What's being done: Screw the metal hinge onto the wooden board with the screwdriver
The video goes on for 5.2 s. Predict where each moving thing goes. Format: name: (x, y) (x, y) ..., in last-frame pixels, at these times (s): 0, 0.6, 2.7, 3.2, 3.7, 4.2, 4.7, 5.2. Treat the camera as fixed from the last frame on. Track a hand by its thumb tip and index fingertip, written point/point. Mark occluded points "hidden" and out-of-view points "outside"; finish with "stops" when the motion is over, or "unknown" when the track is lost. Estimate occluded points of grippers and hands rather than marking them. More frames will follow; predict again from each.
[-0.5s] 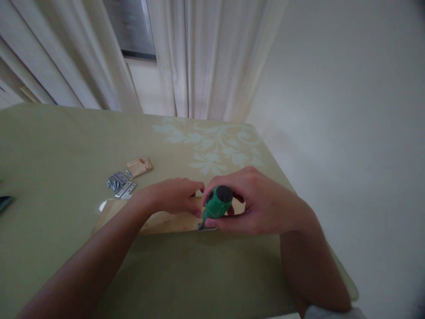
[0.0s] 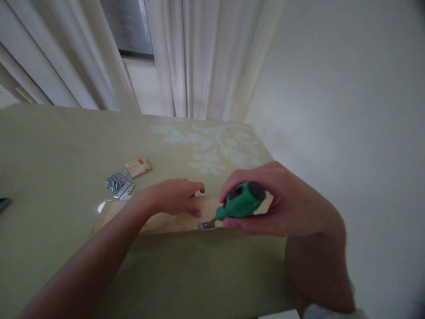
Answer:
green-handled screwdriver: (238, 202) (271, 241) (261, 239) (254, 245) (251, 251) (249, 254) (250, 254) (255, 247)
left hand: (199, 213)/(204, 196) (200, 214)/(205, 194) (192, 206)/(194, 199) unknown
right hand: (224, 225)/(224, 208) (262, 246)/(265, 233) (261, 243)/(260, 232) (252, 248)/(249, 237) (248, 252)/(245, 244) (246, 257)/(244, 247) (247, 260)/(243, 247) (259, 250)/(251, 239)

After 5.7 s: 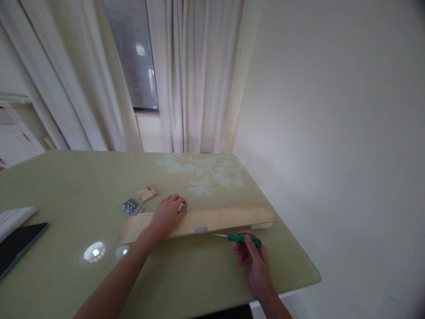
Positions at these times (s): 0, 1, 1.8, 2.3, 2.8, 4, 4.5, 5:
green-handled screwdriver: (241, 238) (243, 237) (244, 238) (227, 192) (209, 188) (199, 199) (198, 198) (197, 203)
left hand: (184, 203)/(183, 206) (182, 228)/(185, 211) (147, 243)/(170, 210) (201, 230)/(202, 226) (200, 239)/(197, 235) (195, 229)/(196, 223) (197, 231)/(195, 225) (197, 230)/(197, 221)
right hand: (247, 236)/(240, 235) (252, 233)/(243, 233) (255, 237)/(245, 234) (218, 192)/(223, 186) (201, 187)/(204, 184) (190, 202)/(194, 199) (196, 199)/(184, 189) (191, 208)/(188, 201)

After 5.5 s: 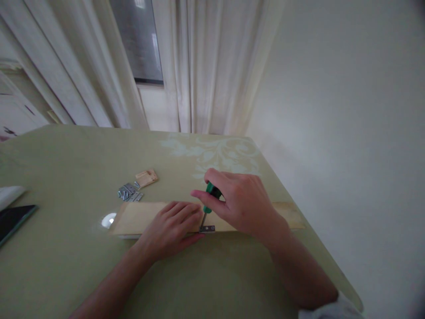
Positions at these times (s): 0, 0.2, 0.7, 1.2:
right hand: (192, 193)/(208, 188) (192, 197)/(200, 194) (190, 197)/(202, 194) (192, 202)/(196, 199)

